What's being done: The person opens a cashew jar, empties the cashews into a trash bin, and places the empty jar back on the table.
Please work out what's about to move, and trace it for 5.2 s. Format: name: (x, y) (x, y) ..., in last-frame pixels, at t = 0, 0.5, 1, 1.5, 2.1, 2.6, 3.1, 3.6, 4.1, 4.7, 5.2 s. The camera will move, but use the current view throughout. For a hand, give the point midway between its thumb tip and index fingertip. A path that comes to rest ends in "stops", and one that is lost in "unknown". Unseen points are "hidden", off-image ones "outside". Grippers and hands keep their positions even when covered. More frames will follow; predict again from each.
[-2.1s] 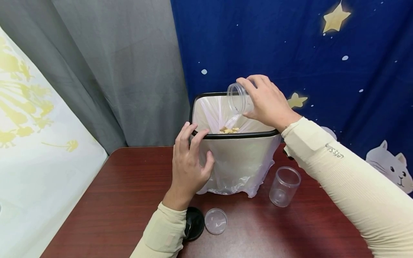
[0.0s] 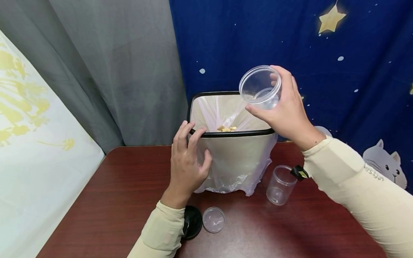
wide clear plastic cashew jar: hidden (271, 93) (280, 105) (285, 124) (293, 147) (287, 156) (270, 175) (254, 189) (247, 201) (245, 208) hidden

